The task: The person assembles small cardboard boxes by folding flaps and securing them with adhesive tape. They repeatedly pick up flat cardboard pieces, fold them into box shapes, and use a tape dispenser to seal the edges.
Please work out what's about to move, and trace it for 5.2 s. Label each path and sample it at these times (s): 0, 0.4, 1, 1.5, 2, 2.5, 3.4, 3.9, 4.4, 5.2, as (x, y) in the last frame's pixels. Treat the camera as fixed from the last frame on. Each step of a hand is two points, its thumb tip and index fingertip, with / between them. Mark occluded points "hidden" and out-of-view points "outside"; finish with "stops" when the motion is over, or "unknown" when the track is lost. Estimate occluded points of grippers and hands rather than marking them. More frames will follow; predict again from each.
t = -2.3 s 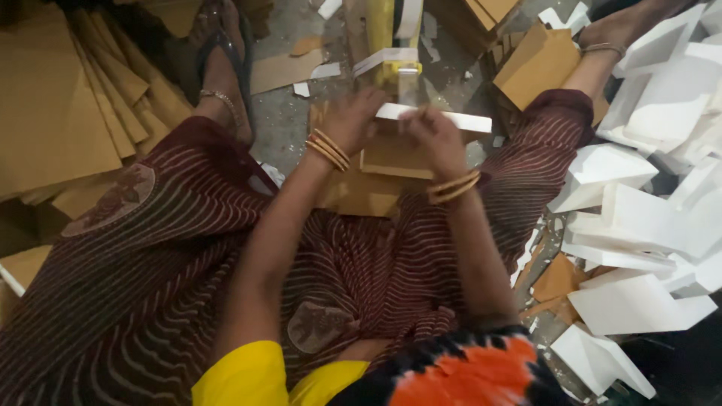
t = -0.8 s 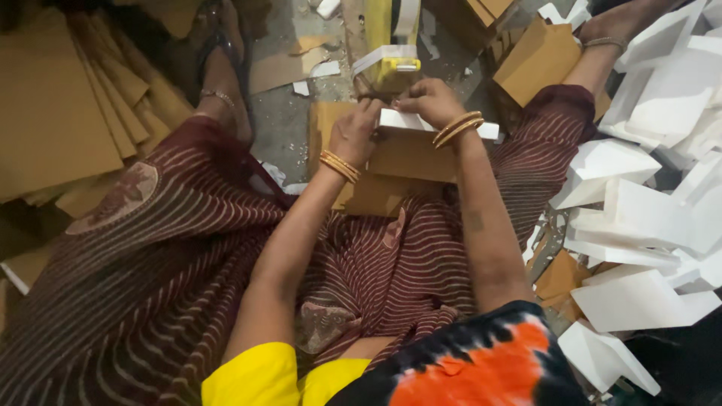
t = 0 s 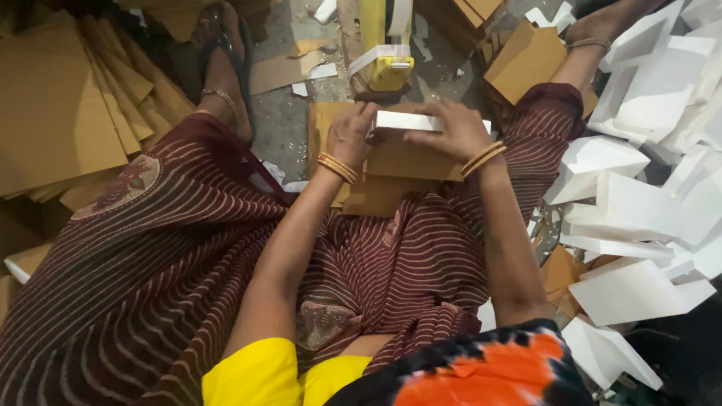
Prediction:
cardboard-covered foam corner piece: (420, 144) (418, 142) (395, 136) (373, 135) (370, 129) (372, 136) (374, 140) (382, 149) (401, 146) (421, 130)
left hand: (377, 135)/(374, 114) (381, 135)/(374, 94) (399, 124)/(403, 93) (362, 119)/(370, 91) (368, 124)/(370, 97) (365, 118)/(370, 100) (369, 127)/(381, 102) (380, 135)/(388, 121) (356, 125)/(366, 103) (376, 125)/(386, 85)
right hand: (416, 135)/(425, 108) (447, 141)/(436, 109) (403, 173)/(403, 161) (412, 51)/(407, 57) (410, 136)/(406, 139) (413, 130)/(419, 121) (407, 107)/(401, 104) (421, 119)/(422, 99) (449, 113)/(439, 82) (391, 132)/(387, 130)

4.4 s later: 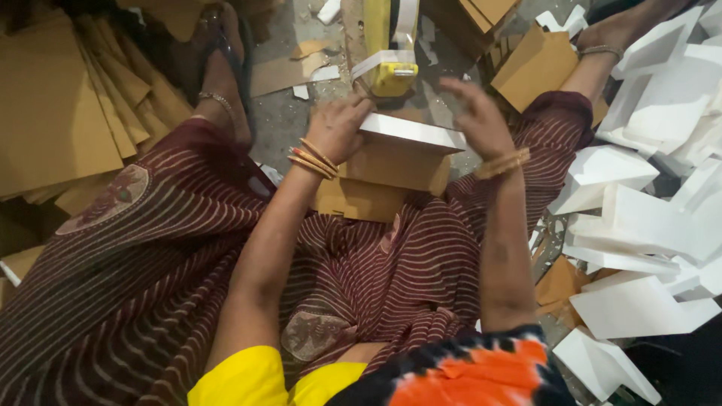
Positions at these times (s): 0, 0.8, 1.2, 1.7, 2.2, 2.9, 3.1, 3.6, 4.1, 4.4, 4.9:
cardboard-covered foam corner piece: (404, 152) (425, 135) (426, 137) (424, 138) (420, 158) (421, 162) (423, 161) (488, 97) (239, 103) hidden hidden
white foam corner piece: (660, 220) (660, 220) (660, 220) (660, 220) (660, 220) (660, 220) (660, 220) (660, 220) (660, 220) (660, 220) (708, 234)
left hand: (358, 130)/(368, 107) (379, 130)/(390, 89) (399, 131)/(386, 103) (370, 130)/(377, 101) (374, 143)/(383, 111) (408, 156)/(408, 101) (413, 153)/(411, 107) (388, 134)/(376, 102) (383, 151)/(376, 135) (380, 154)/(383, 131) (388, 162)/(387, 122)
right hand: (453, 119)/(444, 87) (394, 136)/(390, 133) (393, 143)/(393, 138) (402, 96)/(407, 100) (422, 120)/(418, 116) (441, 165)/(439, 135) (444, 165)/(442, 135) (512, 130)/(531, 104) (415, 153)/(422, 143) (370, 218)/(369, 188) (603, 221)/(664, 206)

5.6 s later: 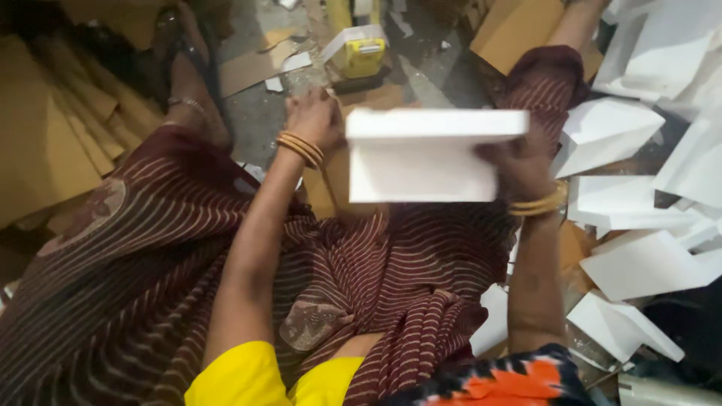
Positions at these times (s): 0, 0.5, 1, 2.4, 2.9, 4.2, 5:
white foam corner piece: (429, 152) (365, 159) (393, 182) (414, 157) (459, 116) (359, 130) (358, 106)
flat brown cardboard sheet: (355, 104) (365, 102) (353, 120) hidden hidden hidden hidden
flat brown cardboard sheet: hidden hidden (315, 198) (382, 100) (400, 122) (382, 95) hidden
left hand: (341, 135)/(333, 114) (349, 121)/(319, 90) (311, 113)/(321, 92) (369, 147)/(371, 124) (382, 149)/(392, 127) (355, 123)/(356, 105) (361, 109)/(350, 71)
right hand: (486, 145)/(490, 131) (402, 138)/(406, 120) (435, 160)/(438, 139) (464, 164)/(467, 146) (468, 150)/(480, 128) (396, 123)/(412, 90) (438, 76)/(419, 53)

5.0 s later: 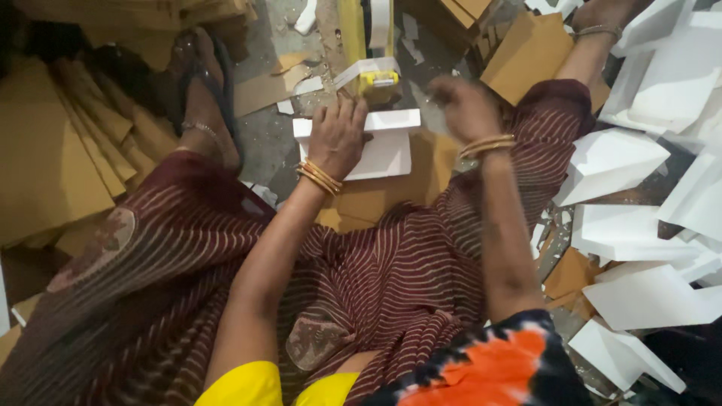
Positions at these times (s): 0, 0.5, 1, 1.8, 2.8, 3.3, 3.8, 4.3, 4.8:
white foam corner piece: (370, 141) (377, 147) (374, 146) (374, 130) (374, 123) (373, 120) (370, 115) (376, 116) (386, 118)
folded brown cardboard piece: hidden outside outside outside (368, 160) (376, 155) (366, 155) (370, 156) (377, 158)
left hand: (371, 137)/(362, 101) (375, 137)/(369, 112) (374, 135)/(368, 113) (371, 127)/(365, 97) (373, 135)/(359, 108) (361, 125)/(363, 109) (325, 133)/(314, 101) (325, 139)/(317, 98) (329, 134)/(325, 102)
right hand: (450, 106)/(431, 83) outside outside outside (354, 182)/(349, 155) (405, 146)/(419, 102) (397, 133)/(412, 101) (399, 135)/(413, 110) (410, 136)/(421, 116)

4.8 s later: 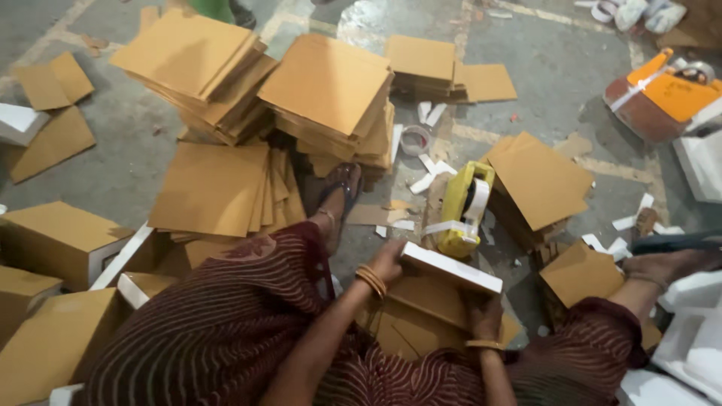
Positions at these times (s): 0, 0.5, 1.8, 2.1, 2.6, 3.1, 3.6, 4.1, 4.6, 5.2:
white foam corner piece: (451, 268) (438, 253) (436, 247) (435, 248) (434, 254) (435, 253) (434, 261) (437, 272) (439, 264) (468, 271)
folded brown cardboard piece: (431, 297) (429, 282) (432, 277) (431, 278) (429, 282) (434, 280) (433, 286) (432, 298) (431, 291) (453, 296)
left hand: (400, 260)/(409, 235) (424, 259)/(430, 242) (425, 247)/(432, 237) (425, 250)/(432, 237) (426, 254)/(434, 240) (424, 253)/(436, 239) (420, 257)/(434, 241) (429, 267)/(441, 256) (428, 261)/(441, 251) (417, 259)/(431, 241)
right hand: (467, 291)/(480, 280) (445, 271)/(453, 268) (474, 226)/(469, 230) (459, 286)/(455, 285) (463, 284)/(475, 271) (473, 249)/(469, 257) (465, 253)/(460, 259) (467, 275)/(463, 266) (462, 290)/(469, 271) (507, 250)/(513, 229)

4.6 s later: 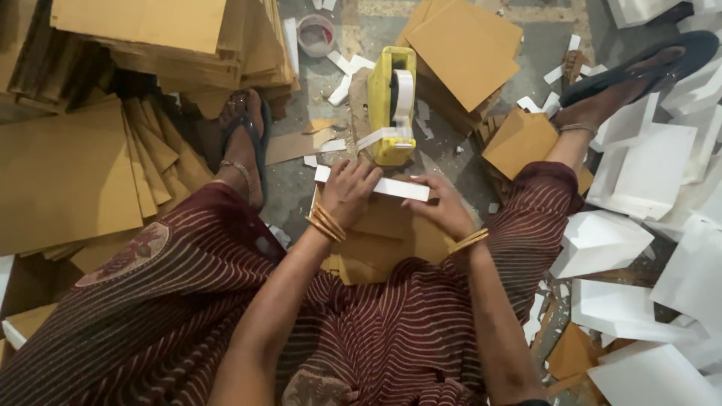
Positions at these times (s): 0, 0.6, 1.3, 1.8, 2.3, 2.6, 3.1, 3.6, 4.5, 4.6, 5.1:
white foam corner piece: (381, 186) (412, 184) (435, 181) (432, 178) (434, 174) (440, 173) (436, 194) (429, 216) (466, 152) (412, 173) (393, 186)
folded brown cardboard piece: (381, 217) (404, 215) (434, 214) (432, 210) (422, 209) (428, 213) (421, 224) (419, 243) (461, 202) (418, 207) (394, 218)
left hand: (369, 187)/(379, 172) (356, 188)/(366, 165) (382, 189)/(389, 165) (401, 195)/(381, 161) (384, 198)/(382, 162) (389, 204)/(385, 165) (384, 205)/(389, 180) (395, 217)/(393, 199) (414, 201)/(421, 165) (379, 192)/(395, 166) (376, 197)/(382, 180)
right hand: (411, 205)/(414, 183) (446, 148)/(448, 124) (399, 205)/(414, 195) (403, 205)/(413, 196) (431, 197)/(439, 188) (399, 159)/(413, 147) (407, 172)/(419, 154) (413, 198)/(419, 186) (450, 223)/(473, 204) (422, 229)/(432, 216) (436, 146)/(429, 142)

